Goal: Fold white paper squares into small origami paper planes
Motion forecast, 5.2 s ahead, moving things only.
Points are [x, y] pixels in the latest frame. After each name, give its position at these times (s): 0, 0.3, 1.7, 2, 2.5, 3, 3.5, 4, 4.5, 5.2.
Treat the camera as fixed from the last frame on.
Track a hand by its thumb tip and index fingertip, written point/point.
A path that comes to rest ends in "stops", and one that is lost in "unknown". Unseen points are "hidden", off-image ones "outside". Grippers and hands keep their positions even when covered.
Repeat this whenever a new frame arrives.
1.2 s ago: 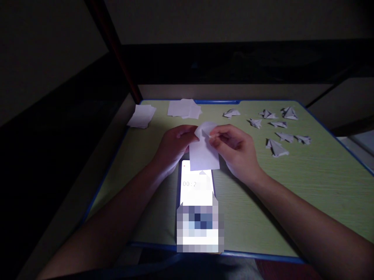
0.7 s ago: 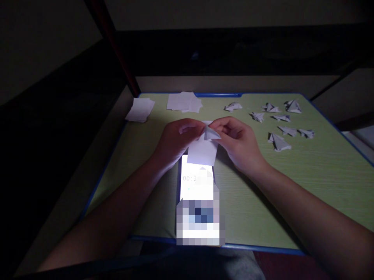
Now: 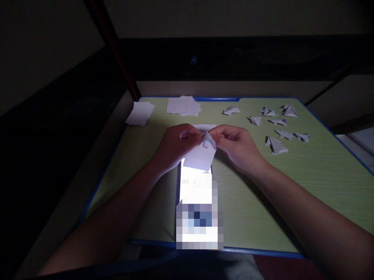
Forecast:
partly folded white paper square: [200, 152] [201, 151] [202, 152] [203, 152] [202, 152] [210, 153] [205, 150] [203, 143] [203, 142] [206, 140]
left hand: [202, 137]/[200, 141] [204, 137]/[201, 140] [204, 140]/[203, 143] [206, 139]/[203, 143] [204, 137]/[202, 141] [200, 136]/[197, 139] [204, 137]/[202, 139] [201, 133]/[201, 134] [202, 134]/[204, 134] [203, 135]/[206, 133]
right hand: [207, 139]/[206, 139] [205, 141]/[206, 140] [204, 143]/[210, 132] [212, 136]/[208, 133] [207, 138]/[212, 130] [208, 138]/[214, 130] [209, 135]/[213, 131] [210, 135]/[215, 133] [212, 133]/[214, 134] [213, 131]/[211, 133]

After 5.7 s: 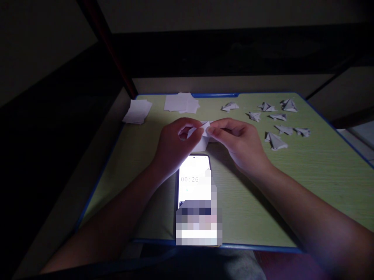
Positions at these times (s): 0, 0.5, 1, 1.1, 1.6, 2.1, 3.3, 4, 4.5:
partly folded white paper square: [203, 138] [202, 136] [202, 136] [202, 136] [202, 143] [204, 146] [206, 150] [207, 151] [207, 153]
left hand: [201, 131]/[202, 130] [203, 130]/[203, 128] [203, 129]/[203, 126] [204, 128]/[203, 126] [202, 133]/[201, 122] [202, 131]/[201, 135] [205, 135]/[204, 140] [208, 137]/[207, 134] [207, 138]/[207, 135]
right hand: [207, 129]/[208, 130] [207, 129]/[209, 128] [208, 127]/[210, 128] [209, 127]/[211, 131] [206, 133]/[213, 128] [207, 129]/[208, 132] [208, 131]/[211, 135] [212, 130]/[212, 133] [211, 130]/[215, 137]

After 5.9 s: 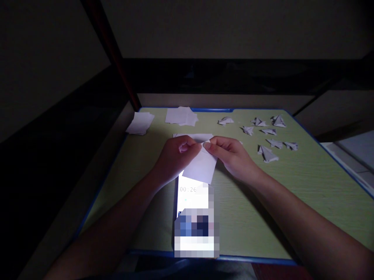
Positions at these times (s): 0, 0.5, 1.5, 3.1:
right hand: [203, 144]/[209, 156] [203, 147]/[206, 157] [205, 143]/[208, 153] [209, 143]/[211, 145]

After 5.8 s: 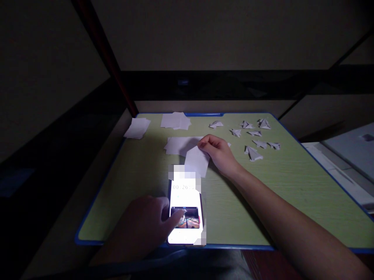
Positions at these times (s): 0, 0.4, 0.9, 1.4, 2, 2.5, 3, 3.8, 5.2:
partly folded white paper square: [197, 160] [197, 161] [197, 161] [198, 162] [197, 163] [195, 166] [194, 168] stops
left hand: [183, 209]/[164, 228] [181, 210]/[163, 228] [183, 208]/[164, 226] [184, 212]/[163, 229] [182, 212]/[164, 228] [182, 212]/[164, 228] [180, 212]/[162, 230] [177, 217]/[162, 231] [178, 215]/[161, 229]
right hand: [199, 145]/[200, 148] [199, 145]/[200, 148] [198, 146]/[200, 149] [198, 146]/[200, 148] [198, 147]/[201, 149] [196, 150]/[199, 153] [195, 153]/[197, 155] stops

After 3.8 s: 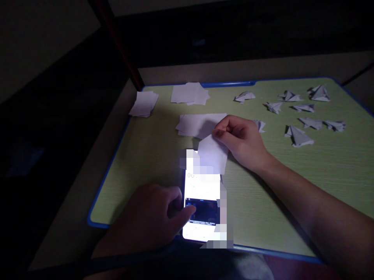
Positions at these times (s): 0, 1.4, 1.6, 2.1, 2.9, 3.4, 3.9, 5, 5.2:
partly folded white paper square: [213, 152] [211, 154] [212, 152] [212, 150] [206, 151] [205, 150] [207, 149] stops
right hand: [214, 133]/[219, 137] [213, 134]/[217, 138] [214, 134]/[217, 137] [213, 131]/[217, 134] [204, 136]/[206, 134] [207, 134]/[207, 132] [208, 133]/[206, 130] [209, 133]/[209, 134] [209, 135]/[209, 135]

